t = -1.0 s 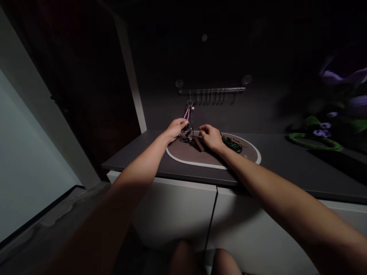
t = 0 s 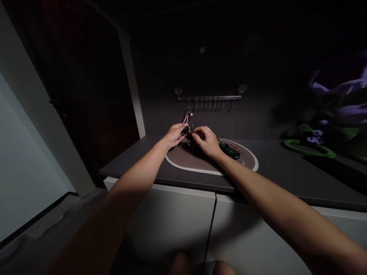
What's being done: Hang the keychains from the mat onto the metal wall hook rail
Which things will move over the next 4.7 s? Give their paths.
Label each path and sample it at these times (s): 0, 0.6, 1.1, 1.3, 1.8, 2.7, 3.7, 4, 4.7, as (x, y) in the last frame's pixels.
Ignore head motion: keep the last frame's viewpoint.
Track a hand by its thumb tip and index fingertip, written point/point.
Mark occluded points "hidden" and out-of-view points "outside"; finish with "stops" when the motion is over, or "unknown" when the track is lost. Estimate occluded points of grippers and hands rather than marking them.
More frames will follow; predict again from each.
key bunch with brown leather strap: (189, 133) (190, 132) (192, 138) (193, 138) (196, 139) (198, 139) (196, 136) (197, 134) (195, 119)
left hand: (189, 123)/(189, 127) (190, 124)/(190, 127) (191, 132)/(191, 132) (193, 133)/(193, 134) (196, 134)/(194, 136) (198, 131)/(197, 132) (195, 125)/(195, 127) (192, 122)/(191, 124) (183, 121)/(183, 125)
right hand: (194, 135)/(194, 133) (195, 133)/(195, 134) (199, 129)/(198, 131) (200, 127)/(199, 130) (201, 125)/(201, 128) (199, 126)/(200, 129) (198, 127)/(198, 128) (198, 122)/(198, 125) (197, 106)/(198, 105)

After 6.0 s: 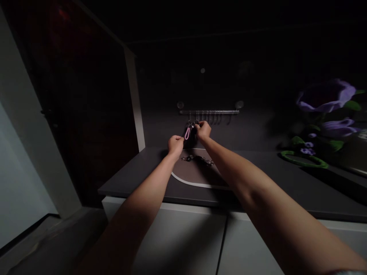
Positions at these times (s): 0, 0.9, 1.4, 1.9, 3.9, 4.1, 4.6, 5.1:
small key ring with dark keys: (190, 158) (190, 158) (190, 158) (193, 155) (201, 127) stops
left hand: (182, 139)/(183, 139) (189, 162)/(188, 159) (188, 154)/(188, 156) (191, 148)/(193, 150) (189, 144)/(191, 145) stops
right hand: (196, 125)/(198, 123) (201, 150)/(198, 147) (198, 155)/(195, 153) (196, 154)/(193, 151) (203, 119)/(202, 121) (202, 118)/(200, 119) (201, 122)/(200, 123) (203, 124)/(202, 124)

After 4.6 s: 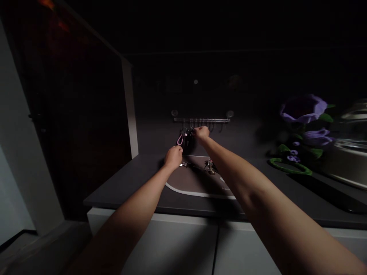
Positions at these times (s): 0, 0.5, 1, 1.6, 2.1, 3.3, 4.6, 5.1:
small key ring with silver keys: (185, 164) (185, 164) (185, 164) (185, 164) (187, 166) (190, 160) hidden (197, 134)
left hand: (181, 150)/(183, 152) (180, 150)/(183, 152) (184, 156)/(186, 155) (185, 162)/(189, 161) (184, 161)/(185, 162) (189, 150)/(188, 151) (187, 152)/(188, 155) (187, 153)/(188, 156)
right hand: (195, 129)/(193, 130) (196, 131)/(195, 132) (195, 141)/(192, 141) (192, 163)/(189, 162) (192, 163)/(189, 162) (190, 153)/(190, 155) unknown

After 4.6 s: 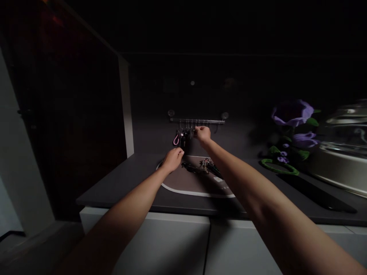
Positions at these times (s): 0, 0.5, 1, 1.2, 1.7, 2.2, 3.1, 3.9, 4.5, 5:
key ring with black-headed key: hidden hidden hidden (186, 166) (186, 166) (186, 166) (183, 165) (186, 159) (188, 158) (195, 151)
left hand: (183, 152)/(184, 155) (183, 152)/(184, 156) (182, 152)/(183, 155) (182, 152)/(183, 155) (183, 158)/(185, 158) (182, 163)/(185, 163) (181, 157)/(183, 158) (183, 153)/(184, 153) (185, 152)/(186, 153) (185, 153)/(186, 156)

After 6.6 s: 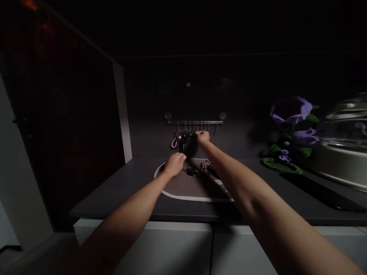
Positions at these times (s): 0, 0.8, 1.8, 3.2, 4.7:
small ring with thin metal key: (195, 173) (195, 173) (195, 173) (185, 161) (198, 156)
left hand: (185, 157)/(187, 160) (187, 163)/(190, 162) (188, 168)/(189, 170) (183, 156)/(184, 157) (187, 159)/(188, 162)
right hand: (195, 132)/(194, 134) (195, 142)/(195, 140) (195, 158)/(192, 157) (187, 161)/(185, 159) (197, 148)/(199, 149)

